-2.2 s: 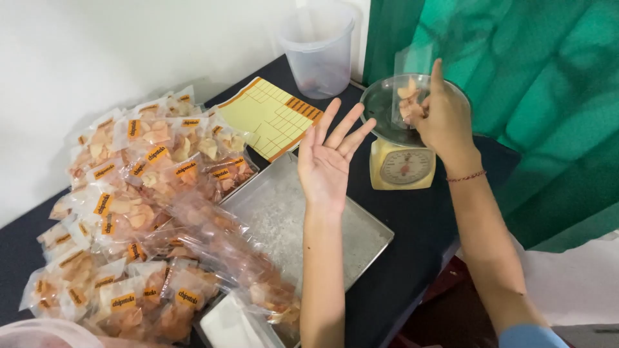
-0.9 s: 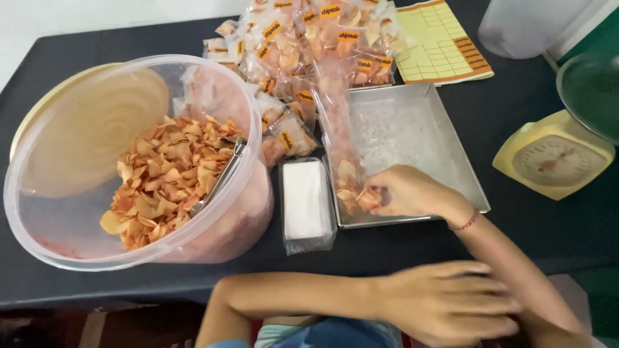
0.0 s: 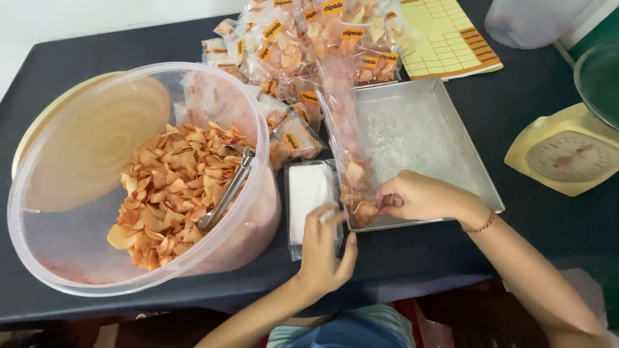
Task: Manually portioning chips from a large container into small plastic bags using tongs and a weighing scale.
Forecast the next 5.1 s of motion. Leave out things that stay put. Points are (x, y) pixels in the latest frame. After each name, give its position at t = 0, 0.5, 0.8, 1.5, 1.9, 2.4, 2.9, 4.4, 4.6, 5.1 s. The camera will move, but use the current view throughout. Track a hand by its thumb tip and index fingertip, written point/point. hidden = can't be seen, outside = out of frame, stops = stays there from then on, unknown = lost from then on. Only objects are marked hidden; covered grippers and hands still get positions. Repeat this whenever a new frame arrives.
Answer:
left hand: (352, 236)/(346, 215) (372, 219)/(346, 186) (364, 208)/(340, 177) (372, 203)/(329, 168) (368, 212)/(330, 176) (355, 225)/(327, 185) (351, 249)/(352, 254) (305, 250)/(307, 235) (305, 250)/(306, 237) (312, 254)/(313, 234)
right hand: (380, 214)/(383, 217) (384, 212)/(372, 202) (373, 210)/(385, 210) (389, 188)/(368, 154) (397, 181)/(382, 151) (402, 187)/(392, 184) (373, 238)/(381, 233) (344, 250)/(325, 235) (338, 251)/(323, 237) (330, 245)/(323, 236)

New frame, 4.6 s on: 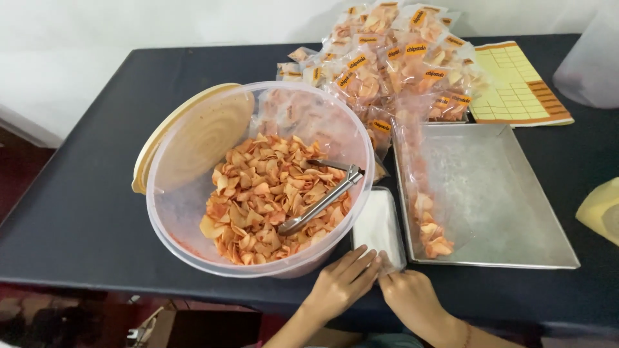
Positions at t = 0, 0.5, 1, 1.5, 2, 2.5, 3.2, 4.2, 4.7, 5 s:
small clear plastic bag: hidden hidden hidden hidden (385, 258) (390, 307) (415, 327) (397, 337) (195, 335) (120, 252)
left hand: (375, 272)/(379, 260) (384, 277)/(387, 258) (384, 273)/(384, 260) (377, 273)/(380, 257) (386, 293)/(377, 263) (380, 309)/(391, 300) outside (380, 341)/(387, 324) (186, 332)/(208, 319) (145, 254)/(166, 242)
right hand: (393, 280)/(380, 263) (388, 273)/(382, 262) (388, 266)/(382, 264) (393, 265)/(386, 258) (393, 288)/(387, 276) (405, 319)/(404, 312) (438, 301)/(434, 294) (415, 339)/(410, 335) (371, 330)/(360, 320) (368, 271)/(354, 257)

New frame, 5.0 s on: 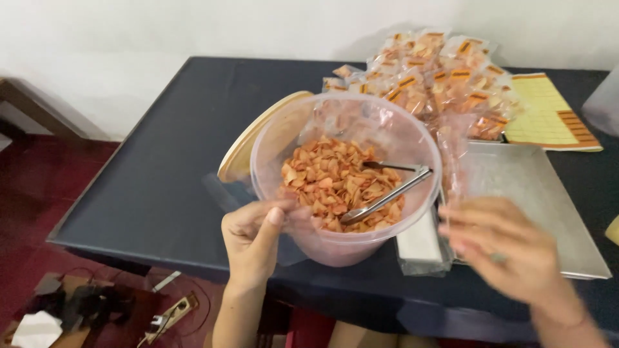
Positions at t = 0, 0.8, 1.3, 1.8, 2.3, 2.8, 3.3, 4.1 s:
small clear plastic bag: (263, 211) (181, 187) (203, 182) (179, 180) (195, 175) (215, 180) (270, 168) (289, 163)
metal tongs: (389, 195) (377, 203) (376, 175) (381, 170) (387, 172) (384, 176) (384, 173) (407, 132)
left hand: (283, 213)/(293, 207) (208, 189)/(229, 186) (228, 181)/(249, 188) (206, 176)/(217, 165) (224, 169)/(227, 163) (242, 172)/(244, 160) (281, 163)/(278, 154) (296, 168)/(297, 160)
right hand: (451, 244)/(441, 231) (393, 211)/(386, 170) (387, 180)/(400, 171) (410, 166)/(401, 162) (408, 168)/(396, 166) (418, 170)/(406, 170) (413, 162)/(391, 162) (418, 145)/(398, 121)

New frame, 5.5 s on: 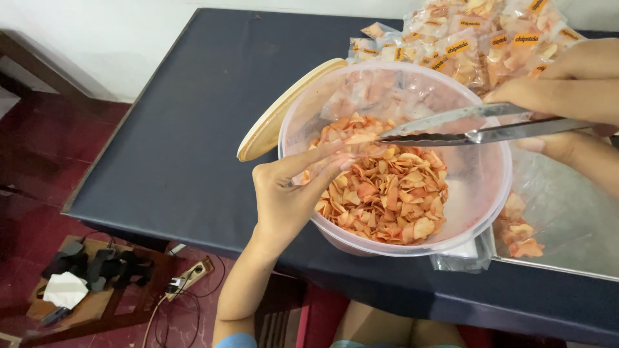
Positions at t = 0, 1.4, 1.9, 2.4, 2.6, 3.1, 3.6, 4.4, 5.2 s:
metal tongs: (474, 127) (459, 142) (409, 139) (410, 142) (413, 144) (420, 146) (421, 141) (467, 123) (455, 121)
right hand: (516, 137)/(481, 107) (476, 147)/(462, 109) (444, 139)/(438, 134) (445, 140)/(399, 118) (451, 147)/(450, 145) (454, 150)/(448, 144) (454, 149)/(433, 135) (485, 147)/(453, 104) (471, 145)/(450, 101)

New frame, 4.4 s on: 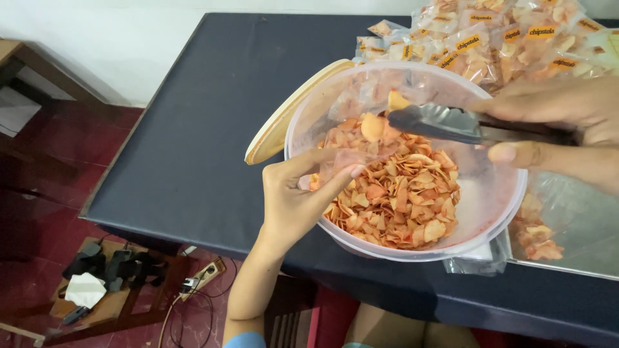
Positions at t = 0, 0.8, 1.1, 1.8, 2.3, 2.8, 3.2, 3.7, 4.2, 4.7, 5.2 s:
small clear plastic bag: (348, 159) (346, 159) (346, 159) (345, 158) (332, 151) (336, 137) (336, 139) (333, 147) (319, 150) (287, 140) (285, 153)
metal tongs: (474, 128) (463, 125) (459, 126) (451, 126) (467, 95) (443, 138) (438, 150) (446, 153) (476, 120) (527, 134) (547, 144)
large pale chip: hidden hidden hidden hidden hidden hidden hidden (418, 161) (389, 118) (436, 121) (461, 124)
left hand: (360, 170)/(354, 158) (359, 169)/(354, 161) (359, 169)/(356, 161) (358, 169)/(357, 162) (331, 153)/(340, 142) (333, 154)/(301, 189) (334, 153)/(299, 188) (336, 152)/(334, 175) (324, 148)/(337, 137) (296, 145)/(305, 143) (287, 159)/(309, 155)
right hand: (494, 153)/(460, 108) (480, 150)/(457, 105) (476, 151)/(451, 107) (470, 150)/(444, 107) (478, 122)/(474, 69) (476, 141)/(468, 116) (471, 149)/(483, 154) (475, 158)/(495, 152) (500, 137)/(479, 104) (539, 159)/(518, 132) (557, 165)/(538, 140)

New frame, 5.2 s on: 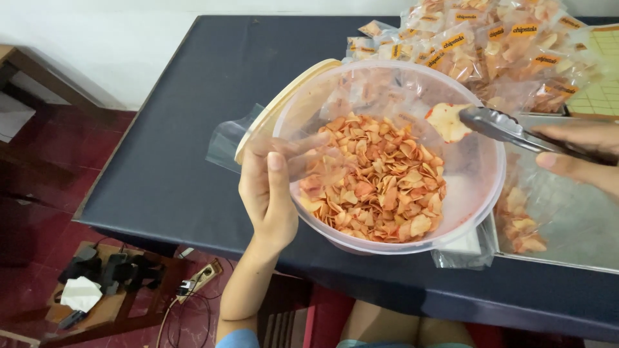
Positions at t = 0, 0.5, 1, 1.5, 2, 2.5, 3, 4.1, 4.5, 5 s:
small clear plastic bag: (271, 150) (278, 145) (297, 155) (320, 161) (331, 162) (333, 164) (337, 164) (338, 165) (338, 169) (342, 170)
metal tongs: (530, 138) (518, 138) (522, 126) (495, 102) (440, 108) (430, 122) (432, 121) (446, 113) (457, 95) (470, 102)
large pale chip: (448, 121) (442, 120) (446, 102) (400, 76) (342, 90) (345, 118) (354, 120) (358, 126) (347, 136) (351, 147)
left hand: (272, 155)/(294, 152) (292, 156)/(300, 150) (314, 159)/(303, 151) (338, 172)/(324, 150) (347, 181)/(316, 186) (348, 183)/(334, 167) (348, 181)/(326, 180) (346, 182)/(338, 158) (345, 183)/(322, 181) (348, 184)/(316, 188)
right hand: (539, 158)/(521, 134) (528, 157)/(514, 131) (533, 149)/(511, 117) (501, 138)/(487, 133) (452, 138)/(427, 106) (439, 146)/(427, 146) (441, 144)/(434, 149) (466, 135)/(438, 103) (487, 125)/(457, 78) (501, 110)/(450, 73)

